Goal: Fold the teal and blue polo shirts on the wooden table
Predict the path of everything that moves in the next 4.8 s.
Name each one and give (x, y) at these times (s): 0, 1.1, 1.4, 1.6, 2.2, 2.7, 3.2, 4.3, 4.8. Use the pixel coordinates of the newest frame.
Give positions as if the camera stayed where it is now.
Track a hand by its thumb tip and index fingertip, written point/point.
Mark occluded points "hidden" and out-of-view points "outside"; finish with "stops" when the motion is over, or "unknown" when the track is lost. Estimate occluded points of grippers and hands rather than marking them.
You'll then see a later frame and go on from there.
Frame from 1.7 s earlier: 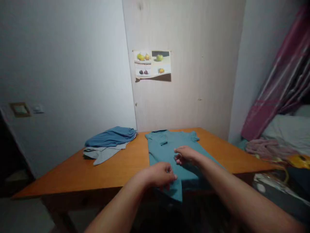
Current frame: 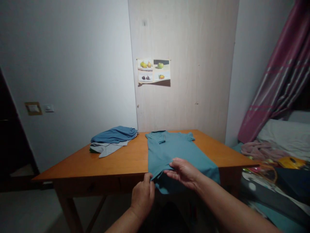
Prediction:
teal polo shirt: (175, 154) (176, 155) (174, 155) (174, 155) (174, 155) (168, 153) (169, 148) stops
left hand: (151, 184)/(153, 179) (151, 195)/(154, 179) (158, 203)/(154, 202) (156, 184)/(153, 189) (151, 148)/(151, 150) (154, 150)/(154, 147) stops
right hand: (169, 165)/(173, 163) (170, 173)/(169, 162) (175, 180)/(173, 170) (175, 164)/(174, 163) (169, 141)/(169, 142) (154, 132)/(154, 133) (145, 139)/(147, 137) (163, 132)/(164, 134) (161, 135)/(162, 134)

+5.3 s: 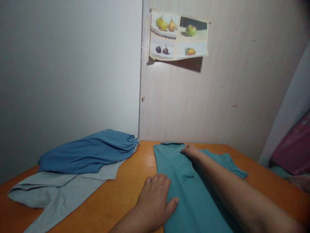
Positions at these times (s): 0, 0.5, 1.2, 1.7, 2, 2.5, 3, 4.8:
teal polo shirt: (196, 191) (199, 195) (201, 189) (203, 183) (203, 182) (202, 195) (215, 219) (221, 221)
left hand: (177, 200)/(172, 186) (180, 202)/(172, 187) (183, 208)/(171, 191) (185, 213)/(171, 195) (184, 211)/(171, 194) (182, 208)/(171, 192) (183, 206)/(171, 190) outside

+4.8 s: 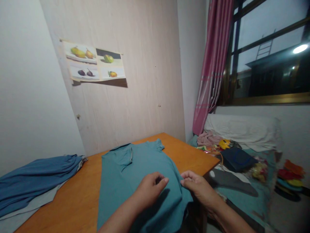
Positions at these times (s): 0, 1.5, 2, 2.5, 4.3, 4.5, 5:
teal polo shirt: (138, 181) (139, 177) (134, 184) (134, 186) (128, 192) (127, 189) (126, 181)
left hand: (169, 179)/(166, 184) (162, 179)/(156, 179) unknown
right hand: (180, 181)/(182, 180) (153, 138)/(154, 138) (127, 141)/(128, 140) (133, 141)/(135, 144) (136, 201)/(139, 198) (132, 188)/(136, 188) (130, 176)/(133, 178)

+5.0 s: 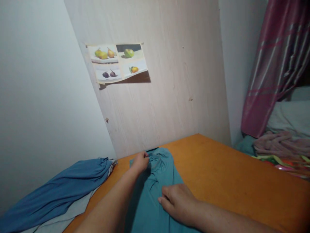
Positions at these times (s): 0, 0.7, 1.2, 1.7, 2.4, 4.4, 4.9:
teal polo shirt: (156, 197) (158, 193) (154, 196) (153, 201) (153, 205) (161, 187) (158, 191)
right hand: (161, 200)/(166, 203) (161, 202)/(165, 203) (164, 193)/(164, 193) (163, 195)/(163, 193) (163, 198)/(164, 197) (161, 207)/(164, 204) unknown

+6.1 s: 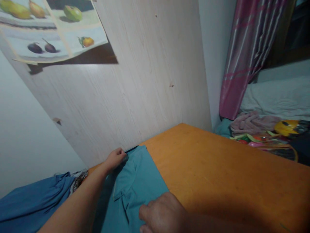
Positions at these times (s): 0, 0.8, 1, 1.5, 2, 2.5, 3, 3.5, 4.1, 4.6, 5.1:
teal polo shirt: (133, 204) (130, 215) (129, 216) (130, 215) (136, 206) (138, 203) (135, 209) outside (131, 227) (133, 225) (131, 231)
left hand: (128, 156)/(124, 157) (119, 166)/(117, 168) (112, 161)/(111, 161) (115, 167)/(113, 165) unknown
right hand: outside/(147, 222) (145, 232)/(147, 224) (146, 232)/(148, 225) (145, 232)/(147, 225) outside/(144, 221) (141, 232)/(145, 220) (144, 232)/(145, 221) (145, 229)/(145, 222) (146, 229)/(144, 222) (146, 228)/(144, 222) (143, 226)/(147, 222)

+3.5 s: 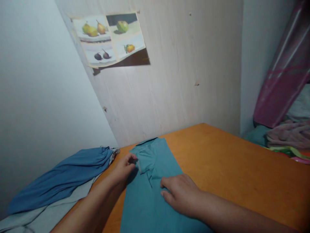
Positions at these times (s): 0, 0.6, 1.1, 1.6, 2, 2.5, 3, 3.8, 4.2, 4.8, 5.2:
teal polo shirt: (151, 194) (153, 190) (153, 190) (152, 193) (153, 191) (154, 194) (153, 197) (158, 198) (165, 221) outside outside
left hand: (134, 165)/(136, 160) (145, 177)/(144, 178) (133, 160)/(135, 161) (143, 163)/(146, 159) (147, 173)/(147, 163) (147, 172)/(143, 162) (146, 172)/(142, 162) (154, 178)/(151, 164) (148, 187)/(147, 172) outside/(143, 226) outside

